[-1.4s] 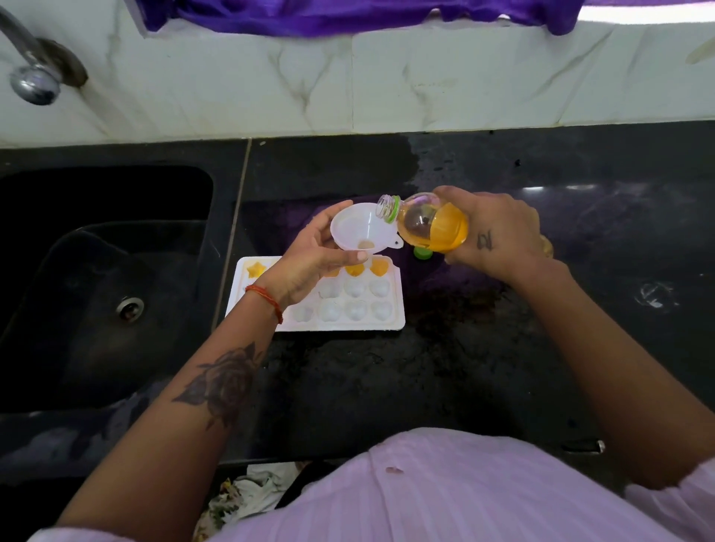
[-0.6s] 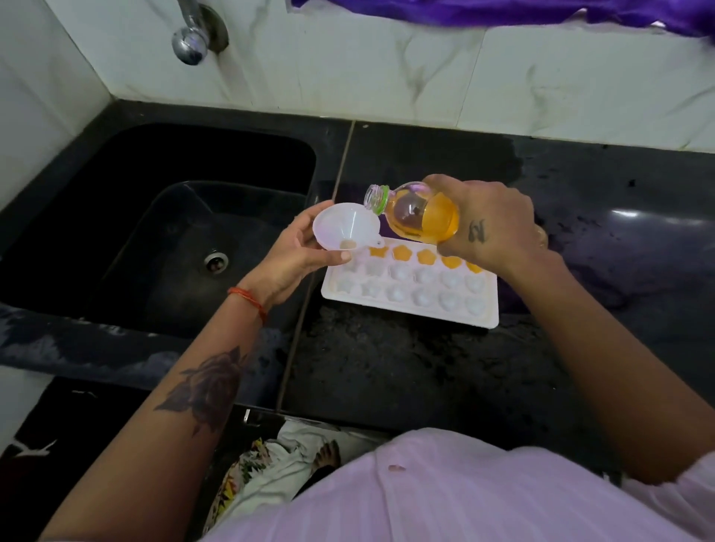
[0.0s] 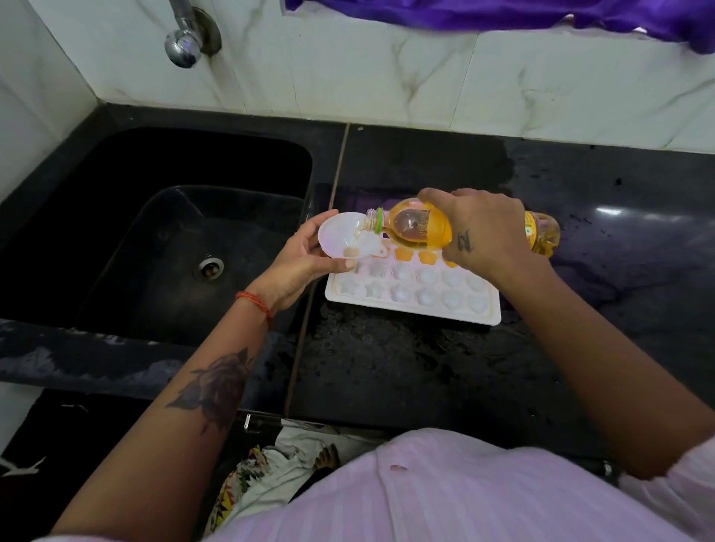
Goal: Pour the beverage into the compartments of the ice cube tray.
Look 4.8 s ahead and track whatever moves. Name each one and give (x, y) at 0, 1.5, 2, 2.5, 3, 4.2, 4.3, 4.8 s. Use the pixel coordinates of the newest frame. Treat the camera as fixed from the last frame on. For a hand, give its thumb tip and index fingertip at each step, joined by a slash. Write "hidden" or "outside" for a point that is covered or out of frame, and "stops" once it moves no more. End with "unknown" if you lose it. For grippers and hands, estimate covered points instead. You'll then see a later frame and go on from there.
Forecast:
small white plastic funnel: (350, 236) (378, 236) (389, 229) (407, 239) (405, 238) (432, 242) (433, 240) (458, 240)
plastic bottle of orange drink: (467, 228) (501, 237) (502, 239) (529, 248) (523, 249) (561, 260) (559, 261) (587, 274)
left hand: (352, 270)/(344, 217) (379, 274)/(374, 218) (388, 265)/(386, 210) (407, 276)/(403, 221) (405, 275)/(402, 219) (430, 277)/(428, 223) (430, 275)/(428, 221) (457, 276)/(454, 222)
right hand: (445, 235)/(423, 185) (472, 241)/(454, 189) (473, 253)/(465, 193) (489, 253)/(482, 200) (494, 258)/(485, 201) (527, 265)/(518, 208) (522, 270)/(518, 210) (548, 277)/(544, 219)

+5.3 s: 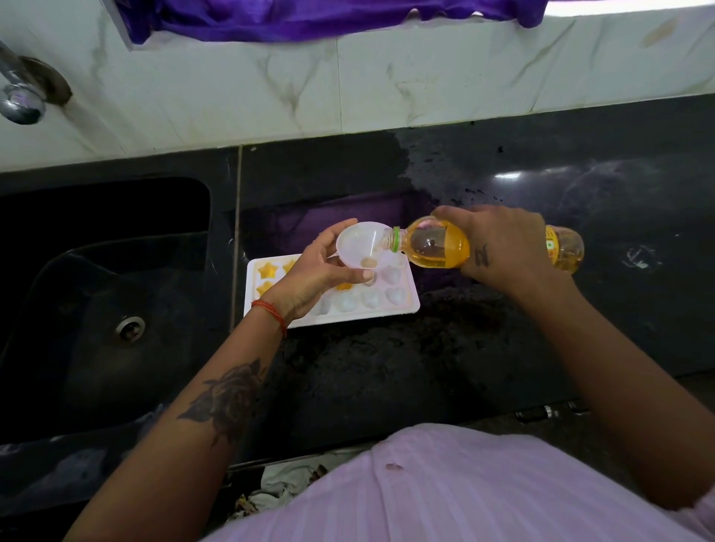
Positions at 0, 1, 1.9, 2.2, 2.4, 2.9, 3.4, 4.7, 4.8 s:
small white plastic funnel: (365, 245) (390, 239) (391, 242) (374, 238) (339, 242) (245, 273) (252, 282) (274, 276) (276, 277)
plastic bottle of orange drink: (485, 245) (511, 246) (500, 247) (472, 239) (434, 236) (352, 253) (362, 253) (392, 258) (395, 258)
left hand: (372, 280)/(362, 226) (394, 274)/(384, 221) (394, 276)/(385, 223) (377, 275)/(367, 222) (344, 280)/(333, 224) (255, 312)/(241, 253) (263, 324)/(248, 262) (278, 316)/(269, 256) (281, 317)/(272, 258)
right hand: (449, 249)/(433, 203) (473, 251)/(462, 203) (462, 252)/(458, 208) (449, 264)/(438, 194) (411, 259)/(397, 192) (335, 276)/(302, 223) (345, 265)/(310, 226) (376, 270)/(340, 221) (378, 266)/(342, 222)

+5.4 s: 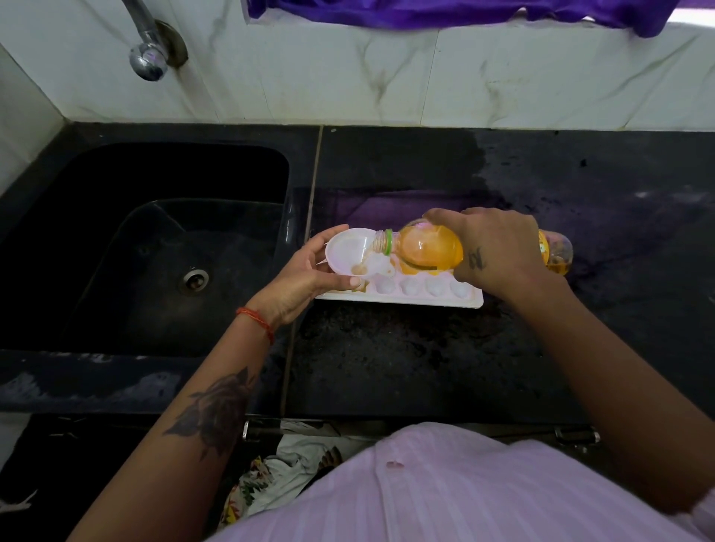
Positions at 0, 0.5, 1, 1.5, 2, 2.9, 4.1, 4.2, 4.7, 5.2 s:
small white plastic funnel: (355, 251) (373, 246) (385, 251) (388, 249) (413, 250) (423, 245) (448, 247) (452, 245) (474, 247) (480, 256)
plastic bottle of orange drink: (475, 248) (489, 251) (507, 254) (505, 257) (536, 265) (538, 264) (569, 267) (569, 266) (596, 274) (606, 279)
left hand: (358, 291)/(356, 233) (371, 286)/(372, 226) (384, 290)/(382, 232) (383, 285)/(384, 229) (405, 285)/(408, 229) (415, 284)/(418, 227) (439, 285)/(444, 231) (441, 282)/(446, 230) (463, 283)/(465, 230) (467, 292)/(472, 237)
right hand: (451, 253)/(427, 204) (467, 265)/(446, 203) (465, 257)/(452, 206) (470, 262)/(456, 210) (508, 261)/(487, 214) (504, 262)/(492, 210) (534, 262)/(522, 212) (531, 262)/(524, 210) (553, 264)/(550, 217) (556, 268)/(553, 220)

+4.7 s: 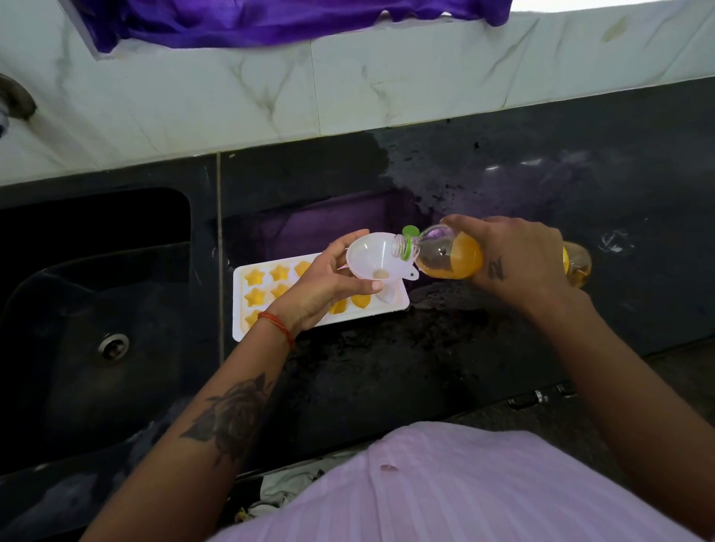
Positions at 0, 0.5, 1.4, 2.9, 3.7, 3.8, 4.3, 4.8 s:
small white plastic funnel: (378, 257) (385, 264) (376, 231) (269, 184) stops
plastic bottle of orange drink: (495, 256) (504, 258) (454, 220) (373, 167) stops
green bottle cap: (410, 232) (410, 232) (410, 232) (409, 240) (373, 103) stops
left hand: (380, 292)/(373, 237) (387, 299)/(382, 243) (372, 265)/(360, 211) (398, 175)/(350, 114) (394, 152)/(364, 113) stops
right hand: (458, 254)/(443, 210) (462, 257)/(447, 212) (425, 247)/(439, 175) (402, 245)/(392, 224) (369, 94)/(349, 84) (370, 94)/(350, 88) (358, 93)/(356, 89) (365, 91)/(351, 85)

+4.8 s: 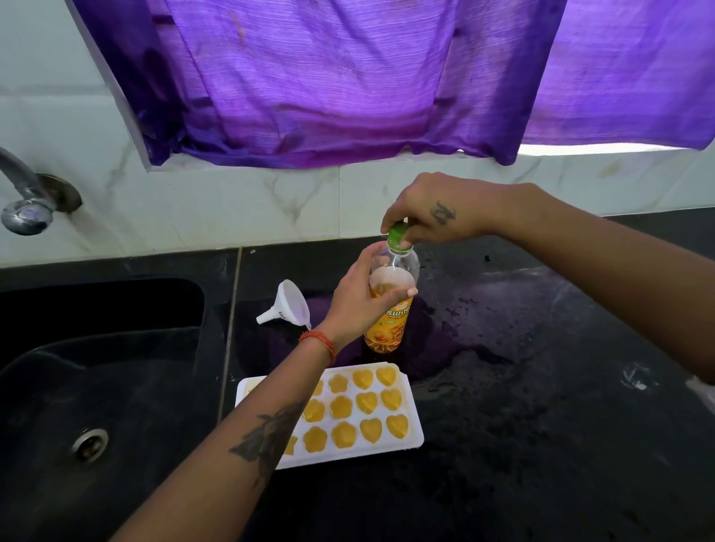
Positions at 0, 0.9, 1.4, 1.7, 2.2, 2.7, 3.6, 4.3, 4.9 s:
small white plastic funnel: (287, 305) (287, 305) (287, 305) (287, 305) (287, 305) (287, 305) (289, 305) (288, 304) (277, 250)
plastic bottle of orange drink: (391, 298) (392, 297) (393, 300) (395, 302) (395, 301) (398, 303) (392, 294) (349, 209) (347, 208)
green bottle cap: (399, 234) (402, 235) (404, 239) (409, 242) (408, 239) (412, 239) (399, 235) (347, 156) (348, 156)
left hand: (415, 288)/(388, 242) (413, 290)/(388, 244) (414, 295)/(391, 247) (416, 298)/(394, 248) (417, 295)/(392, 247) (408, 302)/(388, 257) (280, 324)/(273, 300) (265, 322)/(265, 313) (275, 229)/(272, 224)
right hand: (392, 232)/(378, 222) (407, 241)/(372, 221) (399, 243)/(380, 227) (391, 248)/(394, 225) (389, 240)/(392, 223) (389, 243)/(391, 226) (365, 315)/(404, 278) (332, 228)/(360, 206) (367, 240)/(392, 224)

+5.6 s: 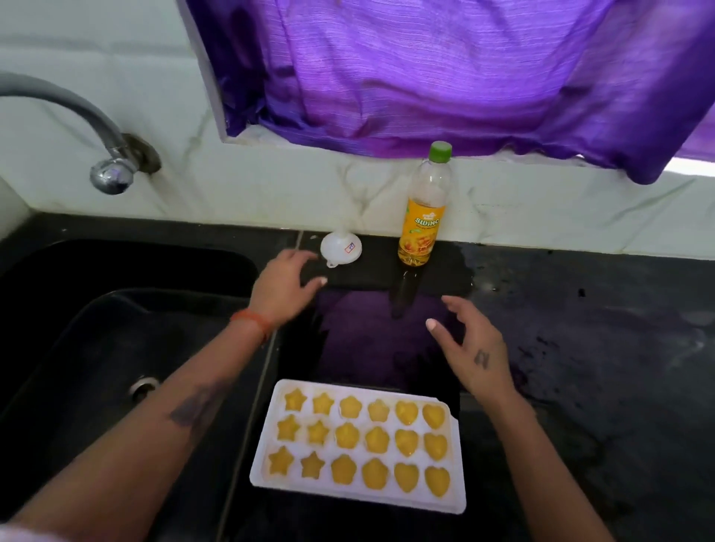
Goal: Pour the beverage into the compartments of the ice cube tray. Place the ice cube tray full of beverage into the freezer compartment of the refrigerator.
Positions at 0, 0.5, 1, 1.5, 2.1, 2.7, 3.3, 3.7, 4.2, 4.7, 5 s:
left hand: (323, 282)/(313, 258) (266, 476)/(259, 446) outside unknown
right hand: (431, 319)/(444, 295) (391, 432)/(389, 385) outside unknown

